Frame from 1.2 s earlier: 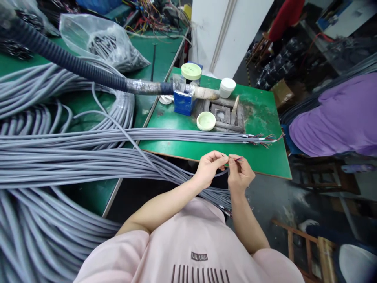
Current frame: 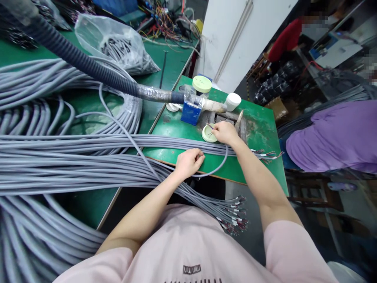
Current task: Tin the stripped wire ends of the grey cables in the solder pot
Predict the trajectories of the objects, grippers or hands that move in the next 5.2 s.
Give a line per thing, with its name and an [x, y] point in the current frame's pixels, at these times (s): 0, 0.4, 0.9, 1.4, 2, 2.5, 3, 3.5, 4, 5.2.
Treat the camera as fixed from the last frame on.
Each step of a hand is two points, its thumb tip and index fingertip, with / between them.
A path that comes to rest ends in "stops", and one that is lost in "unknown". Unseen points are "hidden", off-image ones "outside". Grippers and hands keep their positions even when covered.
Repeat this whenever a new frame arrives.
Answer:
grey cable with stripped ends: [223, 163] [226, 161] [225, 149] [225, 148] [232, 154] [228, 158] [232, 156] [225, 150] [224, 150] [222, 186]
left hand: [203, 156]/[202, 158] [204, 156]/[202, 158] [206, 154]/[201, 157] [204, 151]/[200, 154] [203, 150]/[200, 153] [203, 151]/[200, 154] [203, 150]/[200, 154] [203, 150]/[200, 153] [203, 149]/[200, 152] [220, 157]/[217, 161]
right hand: [213, 131]/[213, 133] [218, 127]/[219, 130] [236, 124]/[235, 127] [232, 125]/[232, 126] [228, 120]/[230, 126] [212, 130]/[214, 133] [223, 123]/[224, 127] [232, 124]/[231, 127] [230, 125]/[230, 127] [220, 169]/[214, 173]

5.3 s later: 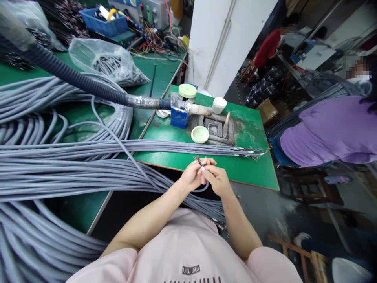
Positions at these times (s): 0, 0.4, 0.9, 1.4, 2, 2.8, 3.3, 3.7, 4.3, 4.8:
grey cable with stripped ends: [206, 186] [206, 185] [208, 189] [206, 186] [206, 188] [205, 191] [195, 195] [198, 196] stops
left hand: [206, 158]/[207, 164] [209, 167]/[212, 169] [217, 178]/[217, 180] [214, 175]/[211, 178] [215, 175]/[208, 178] [207, 171]/[206, 175] [195, 170]/[199, 177] [198, 174]/[202, 180] [205, 182]/[207, 188] [203, 181]/[207, 184]
right hand: [204, 170]/[200, 176] [212, 169]/[209, 173] [215, 160]/[213, 170] [223, 159]/[222, 162] [223, 160]/[220, 163] [210, 171]/[207, 170] [208, 181]/[200, 177] [212, 170]/[207, 168] [207, 166]/[206, 158] [207, 163]/[209, 155]

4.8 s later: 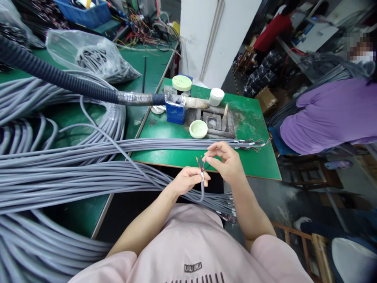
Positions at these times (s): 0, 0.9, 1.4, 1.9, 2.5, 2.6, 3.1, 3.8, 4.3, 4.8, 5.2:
grey cable with stripped ends: [203, 193] [205, 193] [206, 192] [207, 188] [208, 191] [209, 191] [210, 187] [205, 194] [201, 193] [202, 189] [215, 180]
left hand: [204, 177]/[208, 180] [206, 177]/[210, 180] [208, 177]/[211, 180] [208, 174]/[211, 175] [209, 175]/[212, 175] [211, 175]/[213, 175] [213, 172]/[214, 173] [206, 171]/[210, 173] [201, 169]/[206, 174] [201, 162]/[204, 167] [201, 166]/[203, 156]
right hand: [207, 158]/[209, 151] [209, 160]/[204, 161] [205, 160]/[205, 164] [223, 149]/[222, 152] [215, 158]/[214, 161] [215, 158]/[213, 161] [217, 156]/[216, 161] [228, 155]/[227, 157] [217, 159]/[215, 159] [214, 179]/[200, 180] [219, 165]/[215, 160]

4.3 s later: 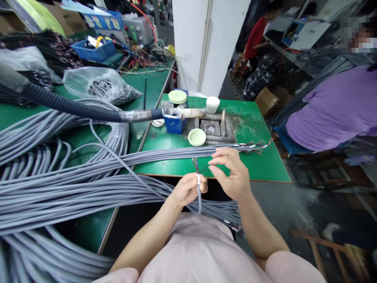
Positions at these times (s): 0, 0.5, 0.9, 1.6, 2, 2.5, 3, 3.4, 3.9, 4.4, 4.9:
grey cable with stripped ends: [200, 202] [200, 197] [213, 187] [211, 153] [206, 153] [203, 151] [204, 145] [198, 127] [195, 122] [195, 123] [222, 155]
left hand: [198, 177]/[204, 181] [198, 170]/[202, 175] [196, 174]/[197, 164] [203, 172]/[205, 173] [203, 172]/[204, 175] [202, 172]/[204, 175] [202, 171]/[203, 173] [203, 171]/[204, 171] [204, 171]/[204, 171] [204, 171]/[204, 171] [213, 194]/[219, 195]
right hand: [212, 165]/[210, 166] [212, 186]/[197, 188] [216, 171]/[211, 167] [203, 128]/[200, 128] [197, 129]/[193, 130] [193, 129]/[191, 131] [194, 122]/[192, 123] [209, 106]/[212, 108] [211, 107]/[213, 108] [211, 110]/[212, 111] [226, 127]/[222, 125]

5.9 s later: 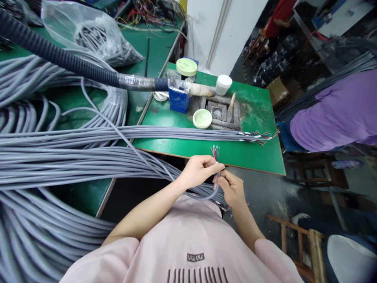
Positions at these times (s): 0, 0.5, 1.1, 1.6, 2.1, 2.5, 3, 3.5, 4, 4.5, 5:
grey cable with stripped ends: [214, 192] [215, 193] [214, 192] [217, 184] [212, 181] [212, 181] [214, 182] [212, 183] [213, 185] [219, 178] [217, 133]
left hand: [225, 164]/[216, 171] [226, 158]/[214, 159] [224, 158]/[211, 162] [215, 159]/[210, 158] [213, 157]/[208, 158] [208, 156]/[203, 157] [207, 158]/[204, 153] [212, 158]/[208, 161] [212, 157]/[207, 161] [218, 166]/[214, 170] [199, 136]/[200, 135]
right hand: [218, 177]/[216, 185] [218, 179]/[215, 187] [217, 181]/[214, 189] [217, 169]/[210, 176] [210, 166]/[206, 175] [209, 165]/[204, 174] [212, 166]/[206, 176] [210, 168]/[205, 178] [210, 168]/[205, 177] [220, 169]/[214, 177] [224, 194]/[222, 201]

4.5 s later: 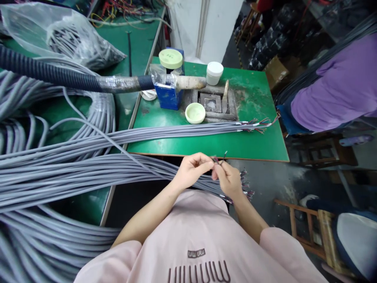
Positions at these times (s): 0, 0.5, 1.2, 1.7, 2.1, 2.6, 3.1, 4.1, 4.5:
grey cable with stripped ends: [217, 175] [212, 127] hidden hidden hidden hidden hidden hidden hidden
grey cable with stripped ends: hidden [218, 188] [232, 169] [210, 191] [213, 197] [212, 195] [211, 195] stops
left hand: [215, 162]/[211, 166] [194, 132]/[194, 131] [206, 162]/[205, 159] [212, 159]/[207, 165] [212, 152]/[206, 154] [211, 149]/[206, 146] [205, 149]/[202, 151] [205, 146]/[203, 149] [206, 146]/[204, 148]
right hand: [217, 165]/[213, 173] [226, 189]/[225, 195] [252, 145]/[240, 143] [211, 171]/[205, 175] [216, 164]/[210, 173] [213, 165]/[208, 173] stops

